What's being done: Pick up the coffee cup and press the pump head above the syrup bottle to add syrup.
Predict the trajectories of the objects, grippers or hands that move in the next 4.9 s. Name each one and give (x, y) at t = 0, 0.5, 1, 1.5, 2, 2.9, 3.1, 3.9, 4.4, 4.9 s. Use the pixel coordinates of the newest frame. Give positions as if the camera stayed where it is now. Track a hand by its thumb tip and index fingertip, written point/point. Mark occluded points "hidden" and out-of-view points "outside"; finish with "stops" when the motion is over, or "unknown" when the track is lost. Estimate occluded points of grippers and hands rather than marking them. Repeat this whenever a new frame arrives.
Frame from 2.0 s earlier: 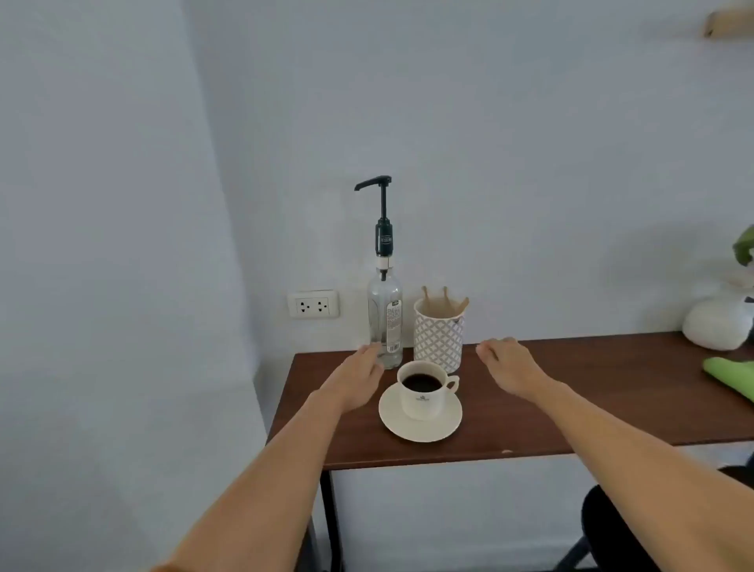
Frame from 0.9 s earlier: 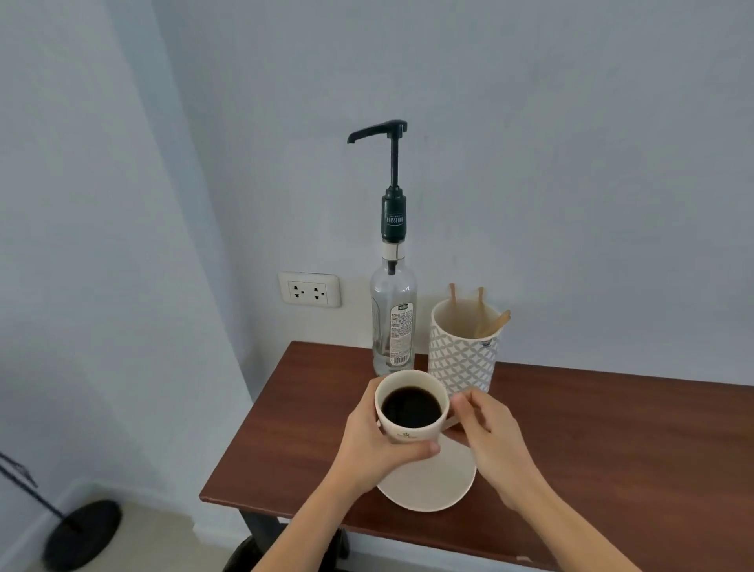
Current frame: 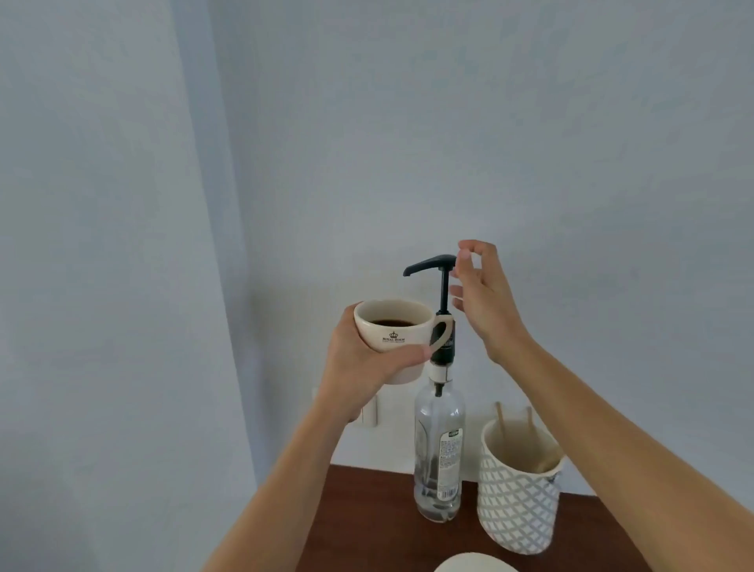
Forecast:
white coffee cup: (395, 337) (396, 316) (396, 311) (396, 311) (397, 313) (401, 308) (399, 307) (398, 310) stops
left hand: (427, 357)/(386, 310) (428, 333)/(392, 293) (428, 325)/(395, 290) (429, 328)/(396, 291) (428, 328)/(396, 293) (434, 323)/(400, 288) (433, 324)/(397, 287) (429, 323)/(397, 290) stops
right hand: (464, 248)/(454, 249) (429, 254)/(424, 264) (435, 258)/(427, 267) (439, 259)/(430, 268) (439, 260)/(428, 272) (440, 254)/(431, 265) (438, 256)/(429, 267) (441, 260)/(431, 274) stops

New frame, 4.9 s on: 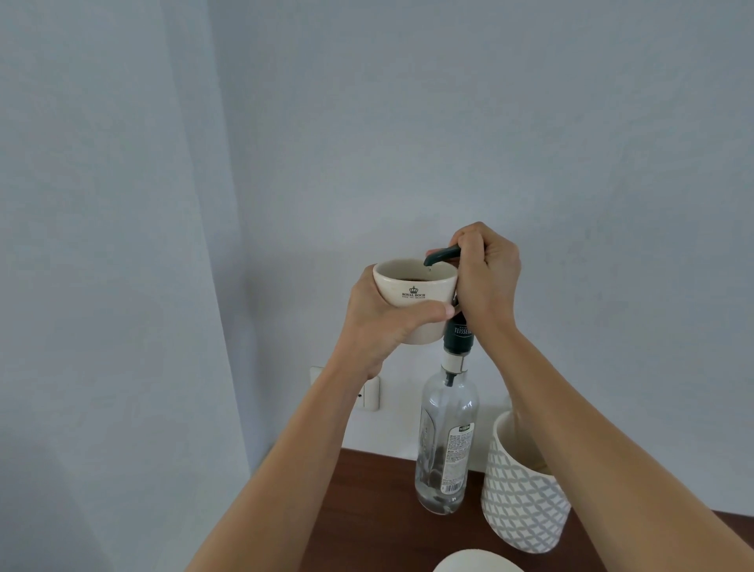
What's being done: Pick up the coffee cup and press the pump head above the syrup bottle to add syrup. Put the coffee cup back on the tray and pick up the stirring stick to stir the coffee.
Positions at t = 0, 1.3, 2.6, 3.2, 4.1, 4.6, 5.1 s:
white coffee cup: (415, 297) (416, 291) (417, 292) (450, 381) outside stops
dark green syrup pump head: (456, 251) (455, 243) (458, 236) stops
left hand: (453, 315)/(413, 273) (452, 313)/(413, 269) (459, 311)/(414, 271) (494, 424)/(444, 349) outside/(493, 549) outside/(489, 550) outside/(486, 550)
right hand: (466, 239)/(454, 257) (466, 234)/(455, 248) (462, 222)/(449, 236) (511, 336)/(478, 331) outside/(511, 556) (582, 544)/(562, 516) (583, 433)/(582, 441)

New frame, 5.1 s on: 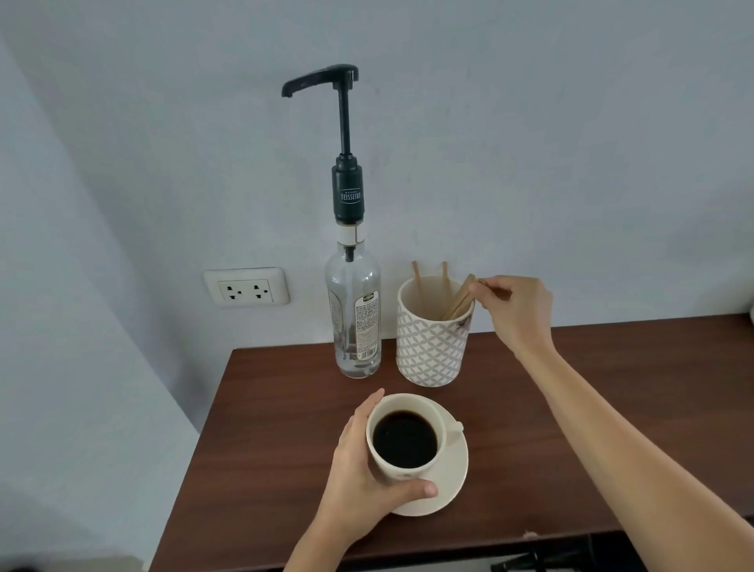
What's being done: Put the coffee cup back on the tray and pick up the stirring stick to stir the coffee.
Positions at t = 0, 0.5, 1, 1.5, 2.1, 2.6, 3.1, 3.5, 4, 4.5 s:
wooden stirring stick: (459, 303) (512, 252) (437, 420) (436, 413) (459, 392) (443, 411) (435, 397) (436, 396) (455, 388) (442, 402)
left hand: (448, 498)/(392, 389) (447, 505)/(391, 389) (437, 490)/(398, 399) (435, 488)/(400, 400) stops
right hand: (472, 282)/(472, 289) (615, 188)/(595, 206) (444, 402)/(440, 418) (437, 397)/(428, 414) (458, 375)/(450, 394) (444, 392)/(437, 410) (435, 386)/(426, 401) (433, 386)/(426, 398) (452, 368)/(450, 389) (440, 380)/(436, 399)

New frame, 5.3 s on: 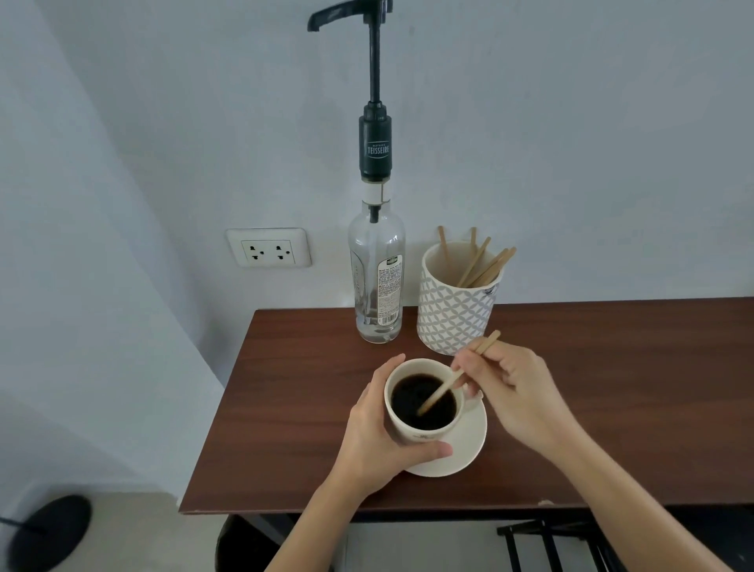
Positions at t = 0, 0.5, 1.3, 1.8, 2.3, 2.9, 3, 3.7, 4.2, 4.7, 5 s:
wooden stirring stick: (458, 373) (459, 355) (465, 348) (476, 355) (456, 371) (476, 355) (457, 369) (469, 367) (454, 367) (511, 360) (520, 355)
left hand: (452, 453)/(411, 357) (452, 455)/(413, 355) (453, 456)/(415, 358) (455, 455)/(415, 356) (452, 453)/(413, 355) (453, 455)/(413, 358) (453, 455)/(414, 357) (452, 453)/(413, 355) (452, 454)/(414, 357) (447, 458)/(408, 359) (451, 463)/(397, 347)
right hand: (461, 354)/(453, 373) (460, 343)/(450, 358) (464, 334)/(459, 350) (473, 335)/(470, 356) (458, 348)/(452, 369) (473, 331)/(470, 353) (458, 346)/(454, 369) (467, 342)/(464, 365) (457, 351)/(449, 368) (526, 340)/(508, 357) (541, 327)/(526, 345)

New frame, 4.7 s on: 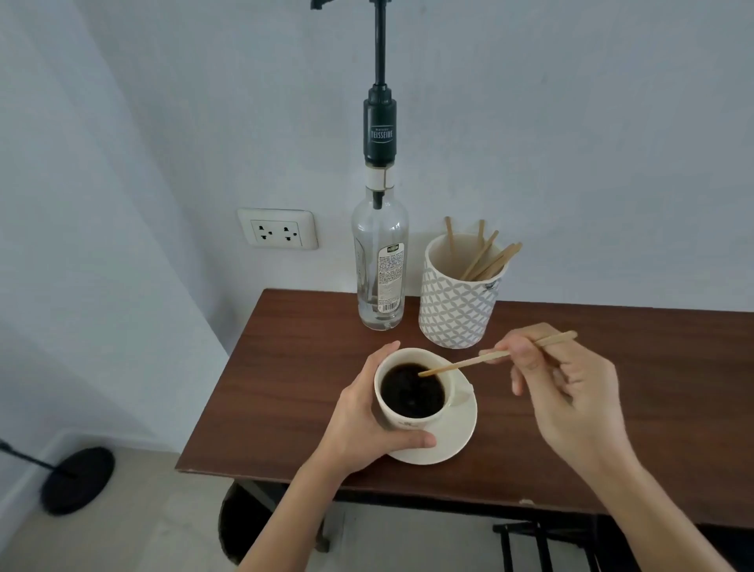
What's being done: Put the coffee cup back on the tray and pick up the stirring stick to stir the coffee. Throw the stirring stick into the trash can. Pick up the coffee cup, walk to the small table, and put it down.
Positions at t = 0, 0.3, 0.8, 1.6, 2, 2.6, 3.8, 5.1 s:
white coffee cup: (413, 390) (417, 390) hidden hidden (392, 388) (392, 388) (424, 396) (409, 475)
white saucer: (432, 423) (432, 423) (432, 423) (432, 423) (432, 423) (432, 423) (422, 419) (411, 490)
wooden stirring stick: (497, 355) (509, 352) (288, 340) hidden hidden hidden hidden hidden
left hand: (431, 447)/(402, 348) (434, 452)/(392, 335) (147, 342)/(139, 317) (149, 359)/(140, 325) (131, 348)/(122, 314) (306, 360)/(310, 315) (381, 387)/(363, 387) (376, 537)/(341, 453)
right hand: (514, 337)/(494, 352) (534, 325)/(516, 342) (311, 322)/(306, 334) (190, 432)/(201, 426) (142, 373)/(162, 361) (368, 332)/(370, 321) (465, 423)/(473, 409) (437, 536)/(456, 448)

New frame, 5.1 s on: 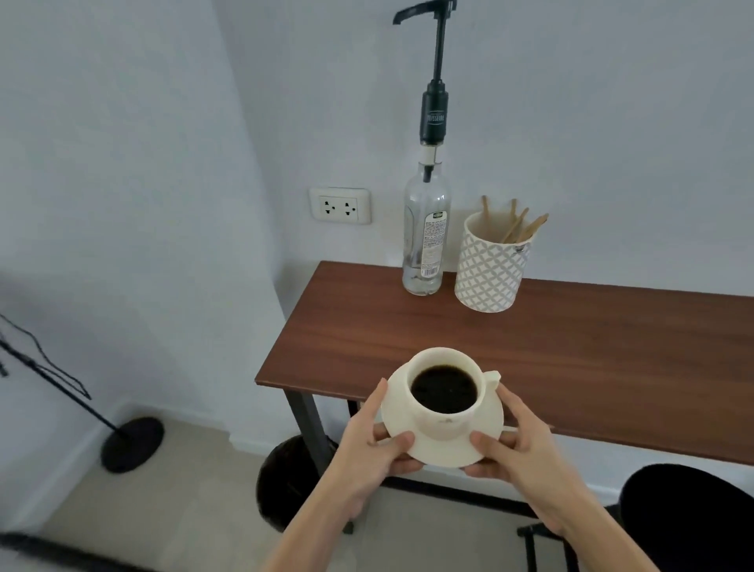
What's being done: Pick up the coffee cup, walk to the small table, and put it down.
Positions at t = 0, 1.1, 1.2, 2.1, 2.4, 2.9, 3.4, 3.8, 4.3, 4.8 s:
white coffee cup: (444, 393) hidden hidden hidden hidden hidden hidden outside outside hidden
white saucer: (443, 421) outside hidden hidden hidden hidden hidden outside outside hidden
left hand: (415, 438)/(387, 379) outside unknown

